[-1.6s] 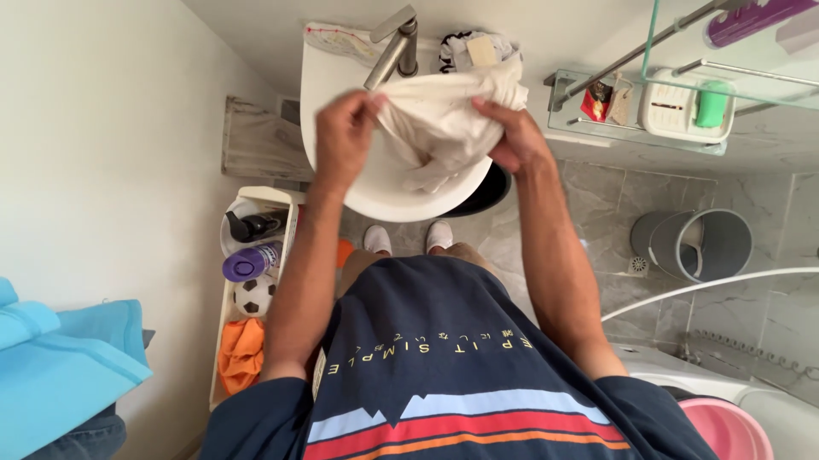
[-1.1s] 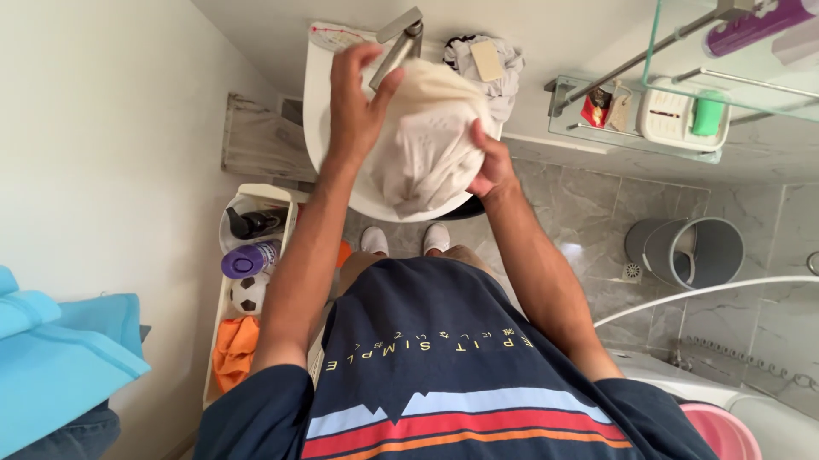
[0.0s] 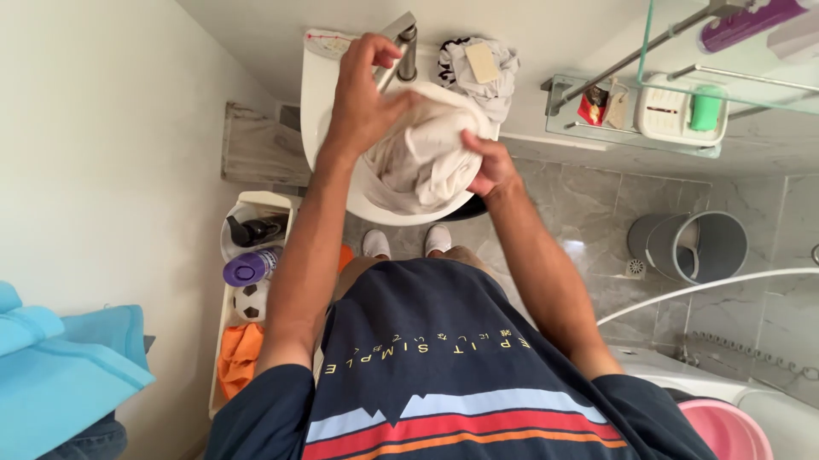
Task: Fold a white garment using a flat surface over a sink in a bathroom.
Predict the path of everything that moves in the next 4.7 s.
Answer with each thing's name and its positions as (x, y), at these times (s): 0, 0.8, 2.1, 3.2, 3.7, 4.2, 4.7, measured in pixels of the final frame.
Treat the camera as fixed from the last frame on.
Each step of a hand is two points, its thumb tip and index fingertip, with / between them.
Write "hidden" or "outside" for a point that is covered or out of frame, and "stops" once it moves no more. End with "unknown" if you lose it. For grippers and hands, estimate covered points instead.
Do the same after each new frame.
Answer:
white garment: (429, 151) (425, 122) (435, 146) (427, 123) (427, 104) (464, 86) (459, 100)
left hand: (429, 81)/(402, 61) (357, 80)/(346, 99) (386, 61)/(375, 95) (413, 84)/(411, 73) (420, 65)/(399, 18) (417, 82)/(349, 4) (435, 111)/(429, 103)
right hand: (466, 134)/(437, 123) (480, 109)/(464, 98) (477, 160)/(452, 131) (460, 127)/(489, 127) (447, 143)/(450, 135) (534, 20)/(533, 29) (539, 6)/(533, 20)

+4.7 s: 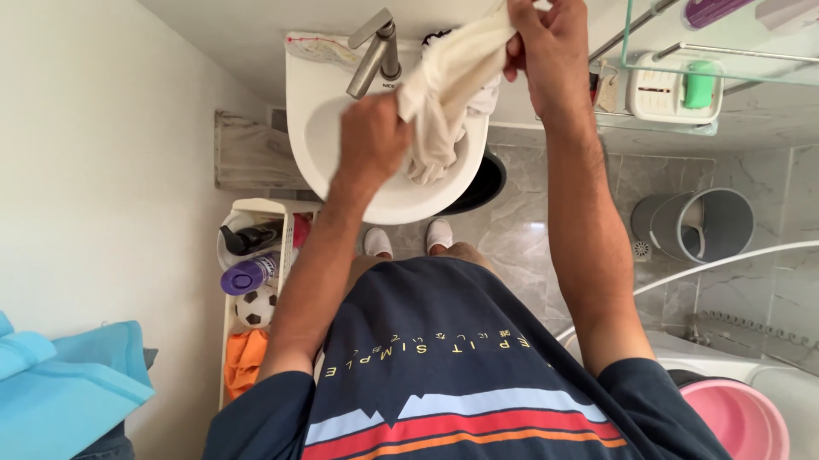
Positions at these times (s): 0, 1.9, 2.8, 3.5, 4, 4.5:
white garment: (442, 96) (362, 97) (402, 72) (412, 110) (379, 121) (399, 156)
left hand: (418, 108)/(412, 101) outside/(270, 9) (173, 48)/outside (397, 103)/(394, 67) (309, 119)/(307, 71) (369, 166)/(364, 160)
right hand: outside/(510, 9) (435, 168)/(419, 157) outside (422, 110)/(424, 6) (476, 103)/(464, 83) (458, 67)/(466, 39)

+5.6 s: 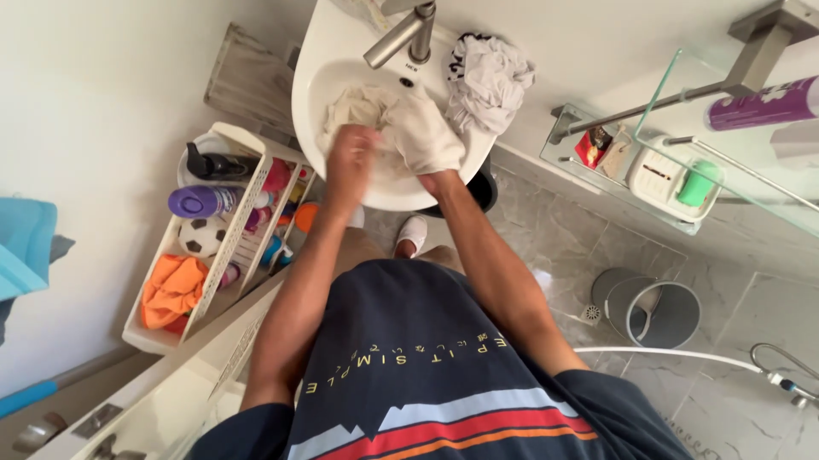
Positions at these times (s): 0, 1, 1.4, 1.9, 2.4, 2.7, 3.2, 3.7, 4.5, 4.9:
white garment: (403, 130) (373, 121) (342, 112) (364, 124) (353, 136) (385, 130) (370, 140) (372, 132) (407, 156) (405, 139)
metal faucet lever: (407, 4) (433, 10) (436, 33) (420, 15) (401, 2) stops
left hand: (391, 151)/(384, 141) (346, 85)/(363, 78) (248, 44)/(283, 40) (349, 86)/(383, 83) (352, 108)/(388, 100) (361, 111)/(390, 105) (358, 119)/(381, 105) (353, 113)/(380, 104) (421, 118)/(422, 95) (401, 110)/(409, 112)
right hand: (397, 140)/(386, 126) (443, 57)/(434, 26) (365, 67)/(360, 85) (384, 12)/(384, 23) (358, 111)/(376, 93) (335, 136)/(352, 104) (422, 114)/(418, 105) (356, 130)/(362, 99) (450, 141)/(431, 126) (483, 123)/(488, 109)

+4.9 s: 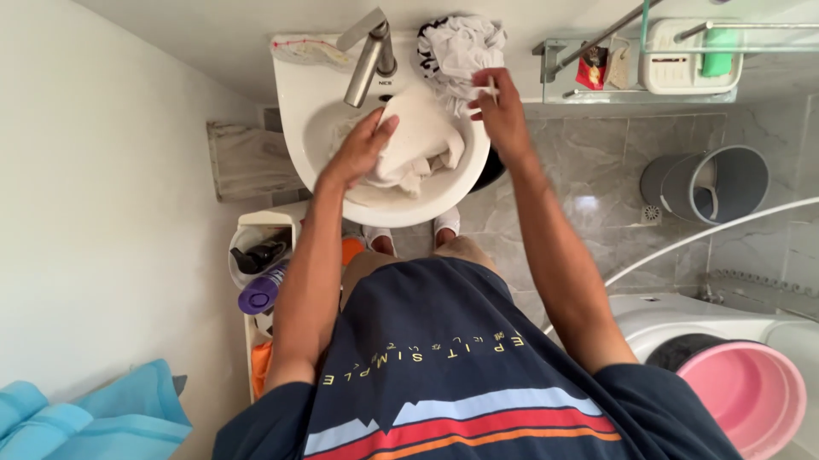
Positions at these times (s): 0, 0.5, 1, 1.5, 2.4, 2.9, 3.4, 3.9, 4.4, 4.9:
white garment: (416, 143) (411, 141) (380, 153) (392, 139) (399, 124) (384, 139) (374, 118) (393, 143) (385, 143) (385, 140)
beige soap bar: (490, 88) hidden hidden hidden (462, 40) (471, 43) stops
left hand: (402, 120)/(406, 116) (379, 112)/(407, 108) (386, 135)/(409, 113) (392, 127)/(416, 104) (384, 113)/(409, 88) (405, 99)/(432, 78) (361, 74)/(390, 66) (372, 118)/(381, 124) (388, 127)/(392, 130) (347, 98)/(350, 111)
right hand: (479, 91)/(478, 75) (406, 166)/(406, 130) (393, 135)/(395, 106) (443, 72)/(443, 71) (458, 52)/(482, 18) (418, 80)/(422, 42) (420, 113)/(423, 70) (399, 115)/(397, 127) (396, 107)/(394, 121) (411, 132)/(404, 100)

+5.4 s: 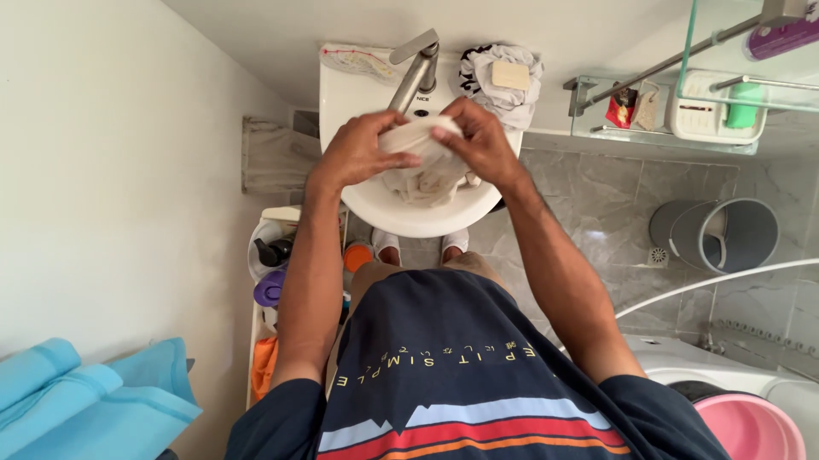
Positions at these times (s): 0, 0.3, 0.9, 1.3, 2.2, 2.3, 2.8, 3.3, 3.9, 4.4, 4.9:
white garment: (425, 160) (427, 169) (436, 166) (418, 158) (424, 165) (415, 166) (365, 153) stops
pale wooden board: (280, 156) (280, 156) (280, 156) (280, 156) (280, 156) (280, 156) (280, 156) (280, 156) (269, 154) (287, 150) (225, 111)
left hand: (423, 166)/(409, 134) (419, 152)/(421, 136) (405, 149)/(411, 142) (416, 137)/(431, 134) (400, 135)/(399, 129) (387, 145)/(386, 136) (267, 162)/(258, 161) (271, 189)/(269, 205) (266, 174)/(260, 199) (284, 180)/(275, 180) (221, 144)/(210, 148)
right hand: (435, 138)/(437, 130) (437, 152)/(438, 107) (489, 98)/(478, 103) (430, 127)/(433, 156) (440, 139)/(435, 138) (439, 142)/(431, 131) (427, 152)/(438, 122) (285, 144)/(274, 127) (281, 127)/(257, 112) (296, 118)/(287, 119) (251, 63)/(218, 58)

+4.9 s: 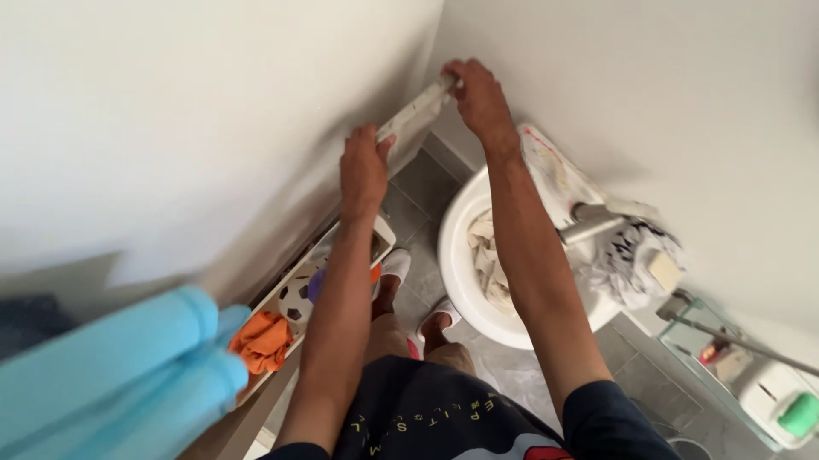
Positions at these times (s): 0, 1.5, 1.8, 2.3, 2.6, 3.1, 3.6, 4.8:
white garment: (486, 258) (486, 258) (486, 258) (486, 258) (486, 258) (575, 257) (601, 263) hidden
pale wooden board: (416, 115) (374, 166) (473, 257) (498, 258) stops
right hand: (464, 92)/(444, 70) (572, 329)/(555, 323) (616, 380)/(609, 374) (628, 351)/(624, 350) (620, 338)/(618, 338) (559, 240)/(554, 242) (569, 241)/(565, 246) unknown

